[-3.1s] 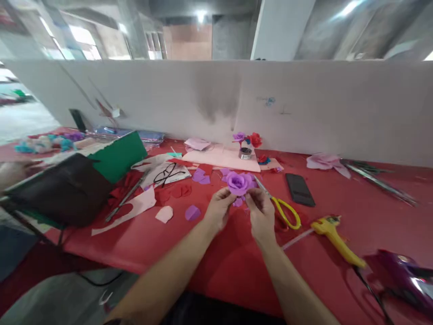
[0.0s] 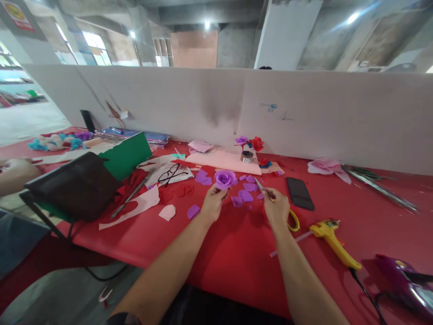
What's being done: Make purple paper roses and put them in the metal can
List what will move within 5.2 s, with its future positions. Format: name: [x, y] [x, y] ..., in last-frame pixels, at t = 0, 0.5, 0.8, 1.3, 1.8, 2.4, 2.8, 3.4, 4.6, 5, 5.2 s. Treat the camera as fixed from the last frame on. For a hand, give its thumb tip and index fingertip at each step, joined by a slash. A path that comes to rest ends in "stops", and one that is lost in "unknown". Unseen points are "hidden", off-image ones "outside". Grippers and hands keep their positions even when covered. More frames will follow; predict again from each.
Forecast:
purple paper rose in progress: [224, 180] [223, 174] [224, 173] [199, 166] [225, 175] [212, 171] [220, 172] [200, 166] [237, 180] stops
left hand: [230, 188]/[227, 187] [226, 186]/[223, 186] [227, 186]/[224, 188] [205, 176]/[203, 175] [227, 186]/[222, 186] [217, 181]/[214, 181] [220, 182]/[216, 183] [205, 175]/[201, 176] [240, 194]/[239, 192] [244, 197]/[244, 194] [243, 196]/[244, 194]
right hand: [264, 191]/[261, 190] [251, 200]/[251, 198] [250, 199]/[249, 195] [244, 200]/[243, 202] [243, 194]/[242, 196] [250, 197]/[248, 192] [224, 207]/[223, 204] [244, 192]/[242, 185] [237, 196]/[241, 188] [243, 193]/[243, 192] [244, 193]/[242, 192]

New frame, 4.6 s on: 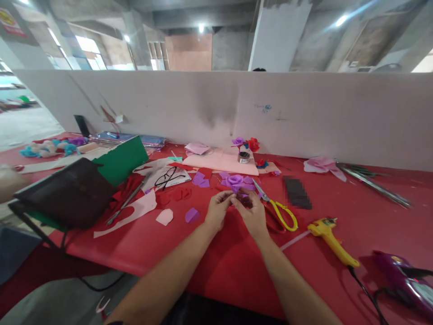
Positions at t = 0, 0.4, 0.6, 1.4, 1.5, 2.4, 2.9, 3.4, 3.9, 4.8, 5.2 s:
purple paper rose in progress: [234, 182] [237, 183] [237, 184] [234, 189] [235, 188] [234, 187] [232, 188] [238, 185] [229, 190] [225, 200] [238, 185]
left hand: [237, 196]/[236, 194] [241, 199]/[241, 196] [240, 198]/[241, 196] [239, 199]/[239, 196] [240, 199]/[239, 196] [227, 188]/[229, 188] [222, 189]/[223, 195] [237, 198]/[238, 197] [238, 203]/[237, 194] [236, 206]/[234, 198] [239, 204]/[238, 196]
right hand: [234, 198]/[238, 190] [240, 195]/[240, 194] [241, 195]/[239, 194] [236, 199]/[237, 195] [236, 199]/[237, 195] [240, 197]/[238, 197] [239, 198]/[237, 197] [239, 197]/[236, 197] [235, 202]/[231, 201] [233, 206]/[226, 200] [240, 198]/[237, 199]

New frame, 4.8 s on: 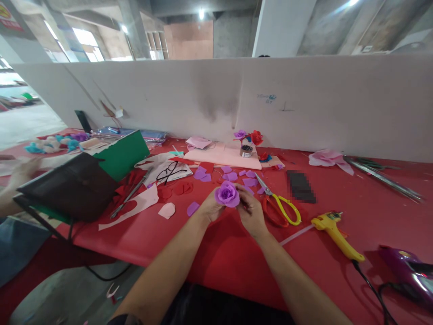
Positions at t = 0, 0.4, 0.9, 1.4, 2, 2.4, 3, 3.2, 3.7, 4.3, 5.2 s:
purple paper rose in progress: [227, 194] [240, 179] [237, 178] [238, 187] [237, 186] [232, 177] [246, 183] [244, 187] [240, 192] [235, 184] [229, 174]
left hand: [238, 201]/[236, 193] [241, 198]/[240, 191] [241, 195]/[238, 196] [245, 197]/[244, 195] [242, 196]/[242, 195] [241, 193]/[240, 194] [238, 199]/[244, 198] [237, 197]/[242, 198] [233, 199]/[239, 199] [240, 195]/[241, 195] [233, 189]/[231, 189]
right hand: [234, 201]/[228, 194] [242, 193]/[239, 193] [240, 192]/[241, 187] [242, 195]/[241, 194] [245, 195]/[240, 194] [247, 190]/[242, 190] [240, 193]/[243, 196] [241, 194]/[242, 193] [242, 196]/[238, 194] [242, 193]/[239, 189] [234, 197]/[230, 196]

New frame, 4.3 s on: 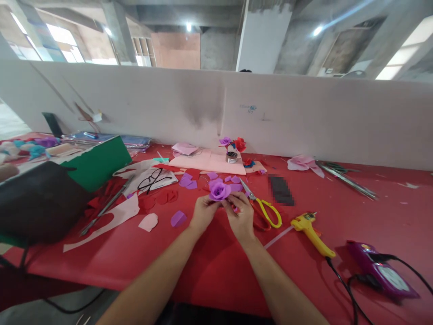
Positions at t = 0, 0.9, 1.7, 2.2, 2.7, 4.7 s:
purple paper rose in progress: [219, 190] [214, 181] [205, 178] [214, 178] stops
left hand: [225, 201]/[226, 202] [218, 196]/[216, 196] [211, 189]/[207, 194] [215, 188]/[215, 196] stops
right hand: [226, 200]/[223, 196] [219, 204]/[216, 203] [241, 180]/[239, 181] [248, 163]/[247, 159] [253, 165]/[251, 165] [237, 154]/[236, 154]

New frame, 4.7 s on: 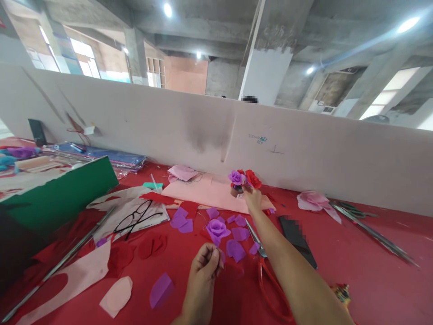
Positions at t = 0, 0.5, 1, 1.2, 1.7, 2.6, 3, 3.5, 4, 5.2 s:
purple paper rose in progress: [217, 230] [218, 229] [217, 230] [217, 229] [216, 230] [214, 228] [212, 227] [217, 235] [236, 236] [242, 235]
left hand: [220, 249]/[217, 259] [219, 249]/[217, 258] [220, 250]/[217, 257] [219, 249]/[216, 258] [220, 250]/[217, 258] [218, 247]/[215, 251] [216, 245]/[215, 249] [218, 251]/[219, 252] [230, 263]/[231, 266] [235, 268]/[237, 274]

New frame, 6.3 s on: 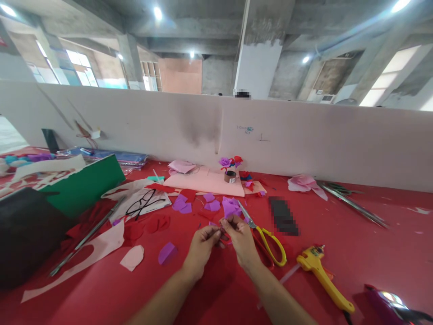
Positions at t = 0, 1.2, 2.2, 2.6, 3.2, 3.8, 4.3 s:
purple paper rose in progress: [231, 208] [233, 208] [180, 199] [185, 196] [185, 197] [191, 197] [207, 202]
left hand: [224, 230]/[225, 233] [224, 236]/[224, 237] [191, 210]/[188, 211] [189, 209]/[187, 211] [189, 209]/[189, 211] [194, 212]/[194, 212] [206, 219]/[204, 213]
right hand: [221, 220]/[224, 227] [223, 222]/[223, 225] [213, 221]/[211, 216] [221, 213]/[218, 213] [224, 208]/[219, 206] [215, 209]/[214, 208] [216, 215]/[218, 210]

